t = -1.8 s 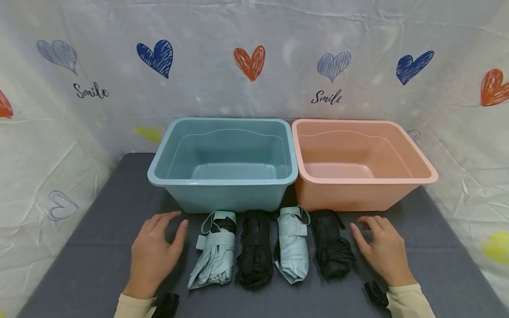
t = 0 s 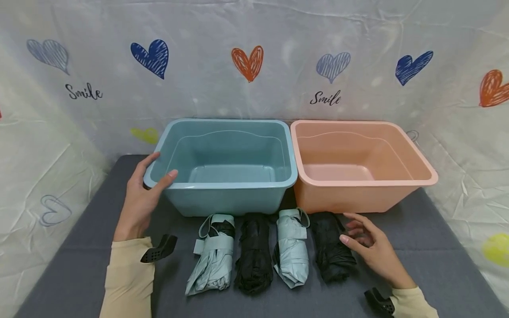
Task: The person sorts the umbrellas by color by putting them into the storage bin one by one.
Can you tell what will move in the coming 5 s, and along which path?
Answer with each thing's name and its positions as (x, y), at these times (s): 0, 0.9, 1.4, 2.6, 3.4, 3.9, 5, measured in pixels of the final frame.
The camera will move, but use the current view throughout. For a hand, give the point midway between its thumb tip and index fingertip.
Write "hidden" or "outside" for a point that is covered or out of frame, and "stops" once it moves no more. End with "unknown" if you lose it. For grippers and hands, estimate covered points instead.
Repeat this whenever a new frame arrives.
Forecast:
black folded umbrella: (332, 246) (328, 247) (326, 246) (358, 203) (320, 151) (315, 156) (312, 162)
right hand: (325, 221) (298, 234) (294, 236) (326, 192) (289, 147) (285, 153) (284, 162)

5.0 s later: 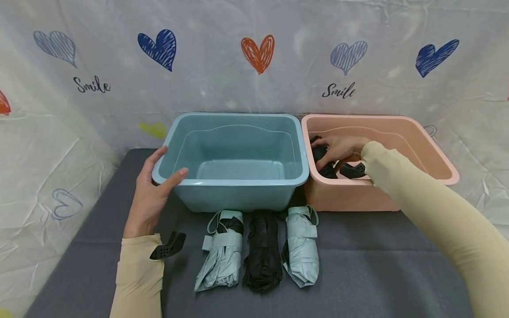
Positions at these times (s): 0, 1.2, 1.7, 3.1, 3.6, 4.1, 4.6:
right hand: (294, 158) (301, 145) (311, 149) (280, 233) (268, 234) (266, 236) (270, 232)

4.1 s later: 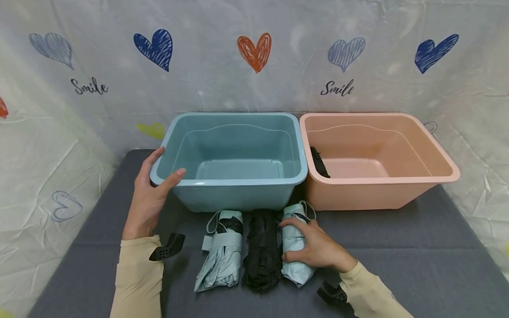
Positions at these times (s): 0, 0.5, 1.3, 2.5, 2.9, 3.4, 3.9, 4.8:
light blue folded umbrella: (296, 245) (301, 242) (299, 244) (234, 146) (211, 134) (198, 141) (193, 151) (194, 158)
right hand: (264, 237) (269, 233) (272, 232) (209, 140) (186, 128) (173, 136) (166, 145) (169, 156)

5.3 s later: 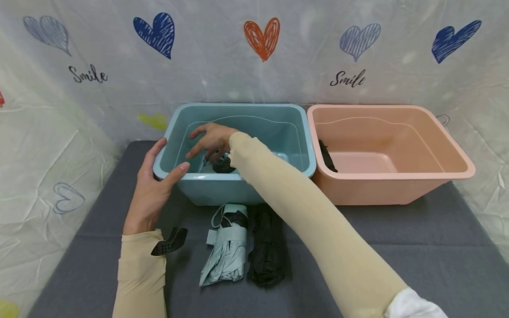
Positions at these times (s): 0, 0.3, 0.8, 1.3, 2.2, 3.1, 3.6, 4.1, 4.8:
right hand: (176, 146) (173, 139) (179, 128) (211, 146) (265, 195) (251, 229) (239, 233) (240, 234) (250, 232)

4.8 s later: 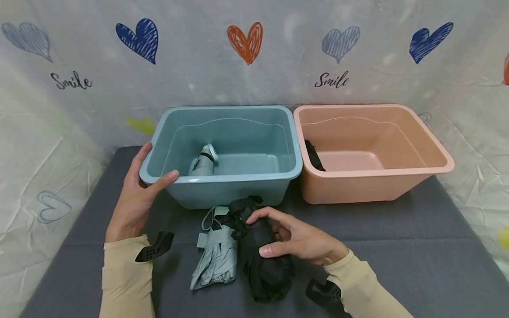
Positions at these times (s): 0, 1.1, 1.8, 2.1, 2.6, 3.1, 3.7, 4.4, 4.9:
black folded umbrella: (261, 248) (322, 173) (340, 137) (334, 144) (333, 149) (335, 148) (331, 153) stops
right hand: (239, 233) (296, 166) (309, 133) (303, 145) (303, 151) (305, 156) (303, 155) (303, 137) (302, 142)

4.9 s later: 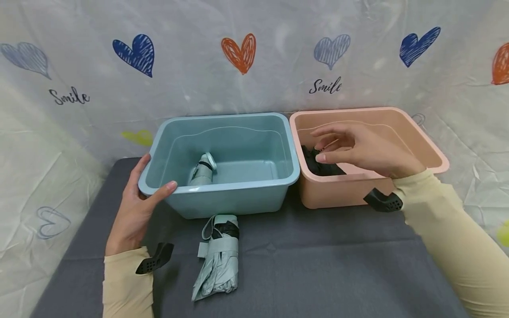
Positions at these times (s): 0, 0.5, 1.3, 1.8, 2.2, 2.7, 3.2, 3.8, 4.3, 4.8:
light blue folded umbrella with black band: (220, 257) (220, 257) (220, 257) (220, 258) (219, 258) (219, 258) (218, 260) (222, 262) (226, 219) (204, 153)
right hand: (297, 147) (281, 184) (214, 230) (197, 238) (190, 247) (191, 248) (192, 249) (192, 248) (193, 204) (175, 140)

